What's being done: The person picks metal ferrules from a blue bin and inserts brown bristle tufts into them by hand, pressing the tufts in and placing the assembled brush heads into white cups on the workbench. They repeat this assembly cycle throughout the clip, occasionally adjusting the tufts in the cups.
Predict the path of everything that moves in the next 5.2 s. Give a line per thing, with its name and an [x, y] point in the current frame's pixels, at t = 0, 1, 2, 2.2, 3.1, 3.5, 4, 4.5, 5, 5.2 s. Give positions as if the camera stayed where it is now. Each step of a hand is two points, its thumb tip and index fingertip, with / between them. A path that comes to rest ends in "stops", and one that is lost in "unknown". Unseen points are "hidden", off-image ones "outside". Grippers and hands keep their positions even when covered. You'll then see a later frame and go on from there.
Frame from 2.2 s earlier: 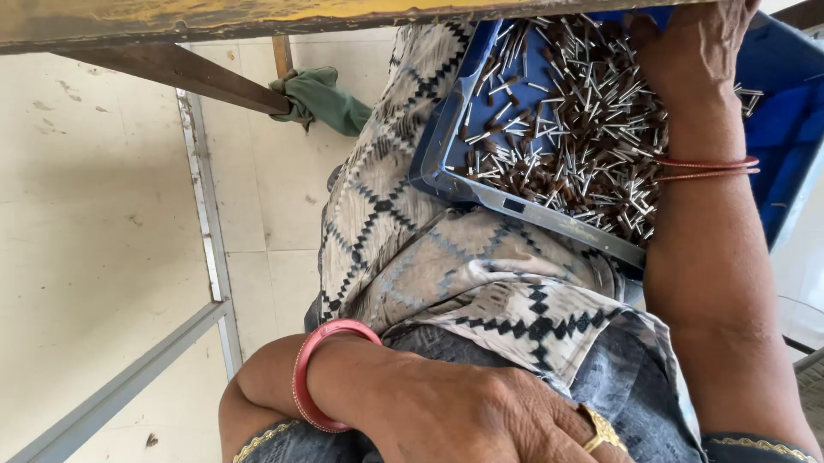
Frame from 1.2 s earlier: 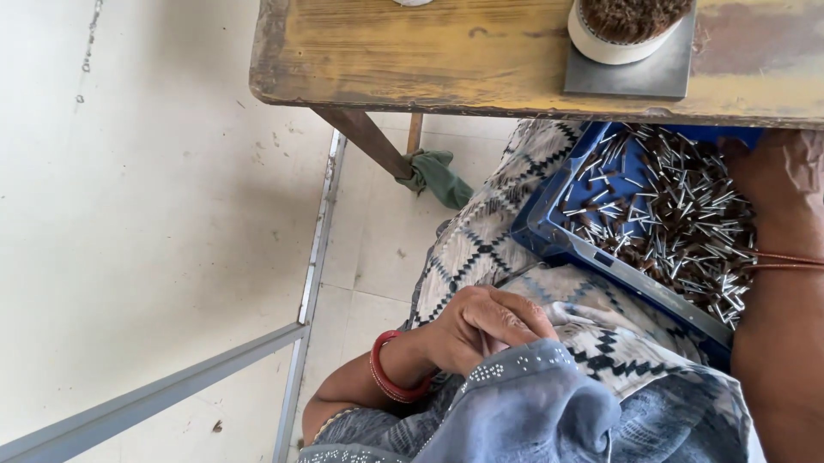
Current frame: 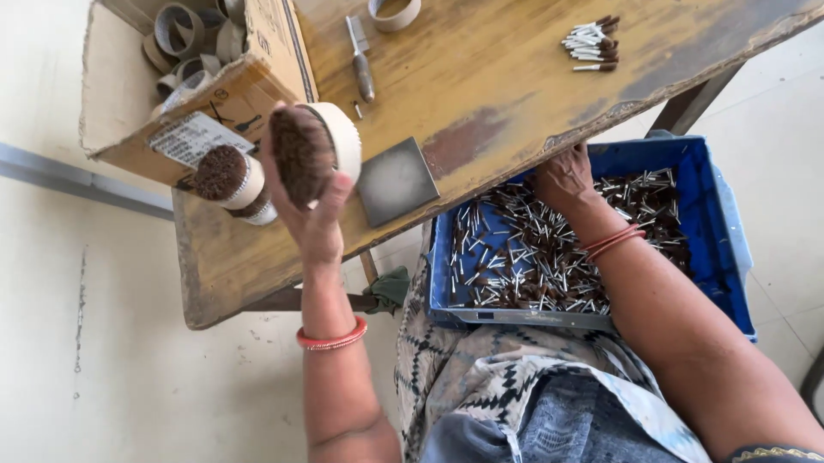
round bundle of brown brush heads in a cardboard ring: [314, 152] [386, 151] [393, 168] [393, 167] [391, 169] [381, 162] [387, 155] [373, 160] [405, 173] [351, 147]
left hand: [376, 170]/[327, 118] [395, 173]/[344, 126] [420, 191]/[357, 134] [422, 191]/[363, 133] [416, 187]/[367, 134] [409, 183]/[349, 140] [397, 169]/[345, 129] [402, 187]/[346, 123] [432, 199]/[384, 143] [395, 169]/[352, 121]

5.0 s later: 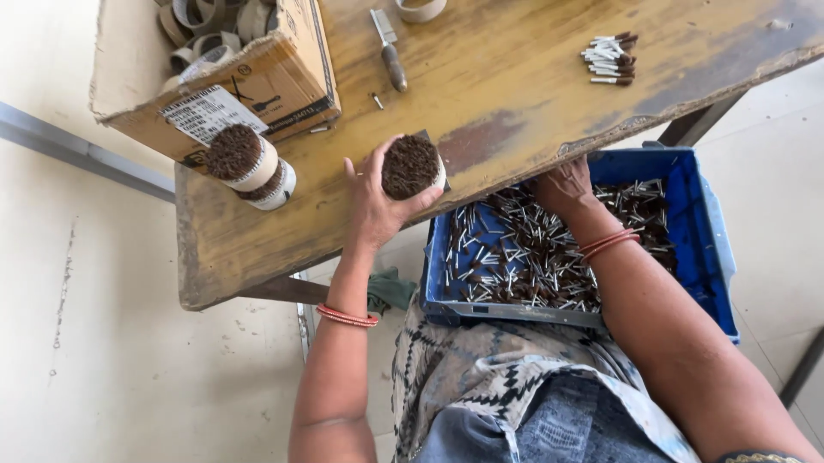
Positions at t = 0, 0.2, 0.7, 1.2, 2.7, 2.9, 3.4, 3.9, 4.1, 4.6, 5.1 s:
round bundle of brown brush heads in a cardboard ring: [413, 167] [360, 137] [409, 167] [398, 159] [412, 200] [389, 189] [312, 140] stops
empty cardboard ring: [421, 5] [421, 5] [421, 5] [421, 5] [421, 5] [421, 5] [421, 5] [503, 51] [513, 93] [507, 89] [507, 89]
left hand: [440, 195]/[392, 135] [408, 161]/[362, 110] [439, 188]/[392, 127] [431, 182]/[369, 123] [346, 178]/[412, 153] [364, 179]/[371, 140] [447, 57]/[438, 9] [487, 80]/[487, 65] [537, 135]/[541, 101] [551, 190]/[525, 172] [551, 280]/[557, 209]
right hand: [529, 171]/[522, 142] [527, 171]/[522, 146] [525, 173]/[521, 145] [529, 167]/[525, 137] [515, 181]/[506, 165] [516, 184]/[508, 165] [509, 182]/[502, 172] [503, 189]/[497, 173] [493, 171]/[484, 149] [575, 210]/[601, 181] [552, 214]/[569, 184]

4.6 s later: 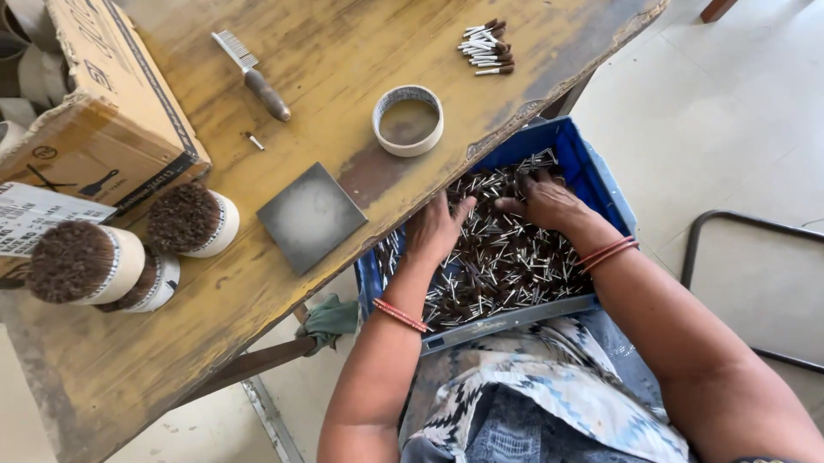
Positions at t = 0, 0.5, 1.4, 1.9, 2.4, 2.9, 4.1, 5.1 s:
handful of small brush heads with metal ferrules: hidden [464, 213] [466, 205] [470, 187] [489, 208] [496, 193] [477, 197] [483, 202]
left hand: [470, 198]/[439, 182] [496, 285]/[480, 213] [476, 211]/[483, 211] [483, 201]/[494, 204] [506, 239]/[508, 222] [502, 217]/[489, 202] [477, 191]/[483, 192] [496, 227]/[488, 198]
right hand: [497, 210]/[510, 173] [479, 224]/[484, 187] [478, 227]/[487, 186] [494, 192]/[489, 177] [496, 208]/[489, 194] [502, 191]/[507, 160] [482, 212]/[476, 196] [482, 202]/[478, 168]

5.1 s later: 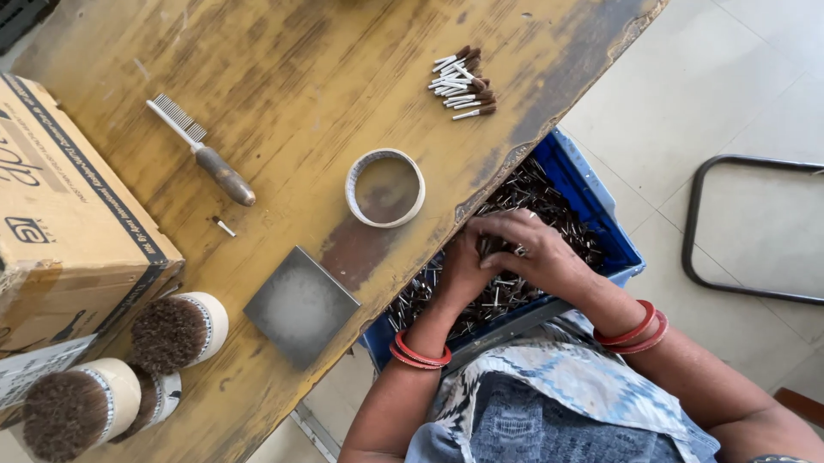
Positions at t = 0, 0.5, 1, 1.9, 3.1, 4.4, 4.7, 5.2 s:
handful of small brush heads with metal ferrules: [489, 242] [474, 235] [477, 239] [476, 226] [478, 240] [461, 254] [477, 243] [477, 239]
left hand: [504, 255]/[491, 225] [485, 232]/[477, 219] [503, 257]/[490, 231] [492, 247]/[495, 237] [501, 259]/[499, 233] [455, 225]/[463, 221] [481, 241]/[478, 224] [490, 252]/[485, 231]
right hand: [491, 257]/[482, 220] [491, 258]/[484, 242] [493, 261]/[471, 244] [505, 255]/[493, 234] [481, 285]/[475, 216] [493, 285]/[470, 273] [479, 297]/[472, 256] [495, 276]/[472, 255]

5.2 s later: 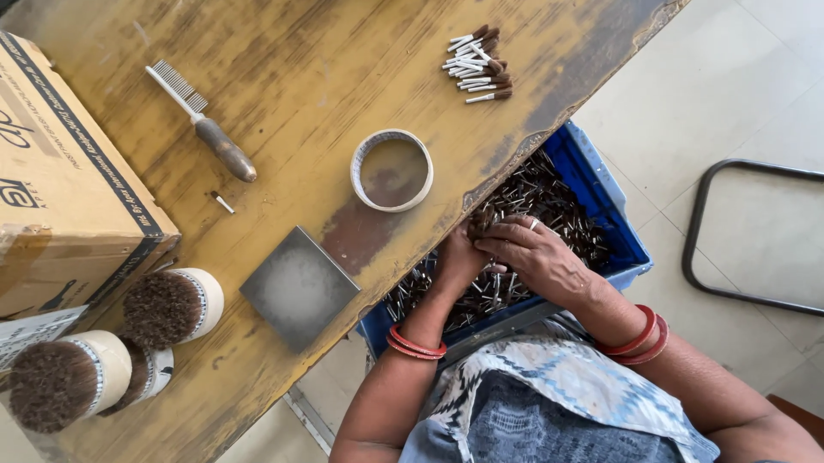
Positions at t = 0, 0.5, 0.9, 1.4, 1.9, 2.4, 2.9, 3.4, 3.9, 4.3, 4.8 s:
left hand: [495, 242]/[492, 220] [500, 245]/[493, 219] [488, 223]/[494, 215] [509, 254]/[498, 217] [490, 224]/[491, 212] [495, 233]/[489, 219] [479, 214]/[491, 214] [490, 228]/[491, 218] [507, 256]/[503, 230] [507, 255]/[494, 222] [502, 239]/[498, 223]
right hand: [501, 266]/[480, 243] [497, 244]/[492, 212] [498, 262]/[490, 236] [483, 275]/[479, 210] [497, 257]/[490, 235] [501, 252]/[486, 225] [502, 273]/[465, 259] [489, 284]/[483, 250] [497, 263]/[488, 225] [500, 258]/[488, 229] [506, 253]/[499, 234]

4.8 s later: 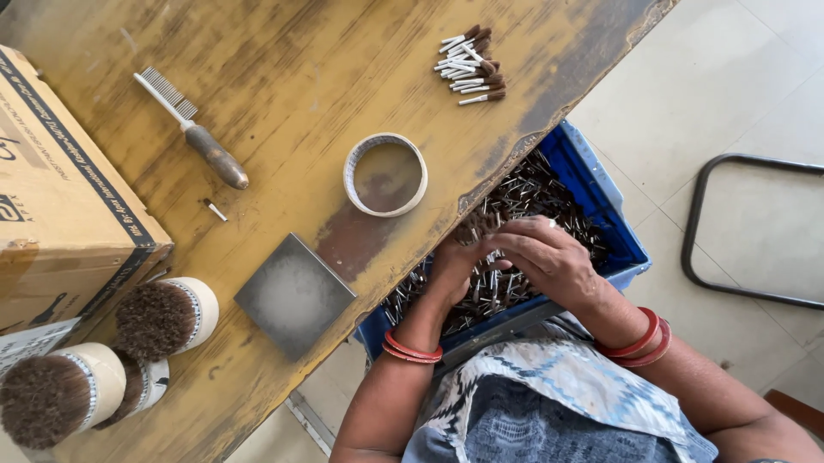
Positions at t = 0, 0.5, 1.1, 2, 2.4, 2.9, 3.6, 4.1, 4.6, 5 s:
handful of small brush heads with metal ferrules: [478, 233] [478, 240] [474, 237] [480, 238] [485, 263] [477, 238] [477, 246] [487, 258] [495, 240] [500, 245]
left hand: [497, 240]/[493, 223] [506, 257]/[508, 233] [501, 246]/[492, 225] [492, 232]/[493, 218] [504, 265]/[505, 227] [495, 237]/[493, 225] [476, 221]/[485, 220] [506, 263]/[507, 227] [509, 249]/[493, 196] [513, 256]/[481, 194]
right hand: [502, 254]/[495, 235] [483, 275]/[470, 215] [500, 248]/[493, 231] [497, 264]/[496, 244] [480, 290]/[463, 226] [501, 254]/[491, 240] [500, 263]/[488, 246] [482, 290]/[465, 224] [498, 244]/[491, 229] [502, 249]/[495, 232]

